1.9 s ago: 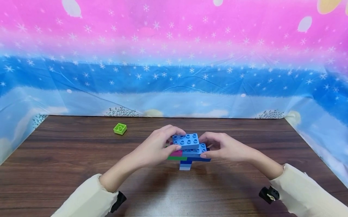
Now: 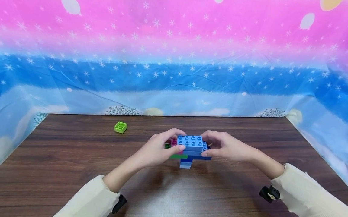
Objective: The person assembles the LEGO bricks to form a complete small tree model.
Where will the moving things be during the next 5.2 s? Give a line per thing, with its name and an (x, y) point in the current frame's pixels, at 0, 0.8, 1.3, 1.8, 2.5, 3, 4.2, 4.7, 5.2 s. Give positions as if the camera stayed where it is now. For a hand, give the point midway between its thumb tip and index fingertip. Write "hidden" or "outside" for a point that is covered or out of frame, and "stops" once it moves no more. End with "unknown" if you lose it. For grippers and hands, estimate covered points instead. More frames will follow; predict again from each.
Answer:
left hand: (182, 140) (182, 141) (182, 141) (181, 141) (181, 141) (180, 140) (126, 122) (125, 126) (126, 128)

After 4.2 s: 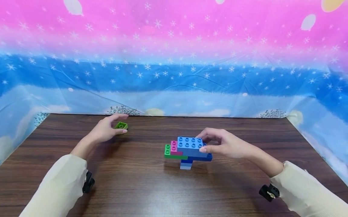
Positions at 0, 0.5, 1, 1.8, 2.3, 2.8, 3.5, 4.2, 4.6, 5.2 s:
lime green 2x2 brick: (122, 127) (122, 129) (122, 130) (124, 131) (127, 131) (138, 130) (154, 129) (187, 135) (192, 136) (193, 140)
left hand: (127, 122) (126, 127) (127, 128) (129, 130) (129, 128) (138, 125) (153, 124) (183, 131) (188, 132) (187, 137)

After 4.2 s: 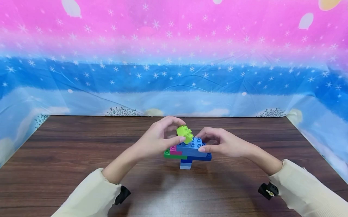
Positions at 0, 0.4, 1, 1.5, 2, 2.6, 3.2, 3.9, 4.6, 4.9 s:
lime green 2x2 brick: (185, 134) (190, 135) (191, 139) (191, 139) (191, 139) (190, 140) (190, 140) (190, 140) (190, 140) (189, 130)
left hand: (181, 131) (187, 132) (186, 137) (187, 136) (187, 137) (188, 137) (189, 138) (188, 137) (173, 146) (172, 141)

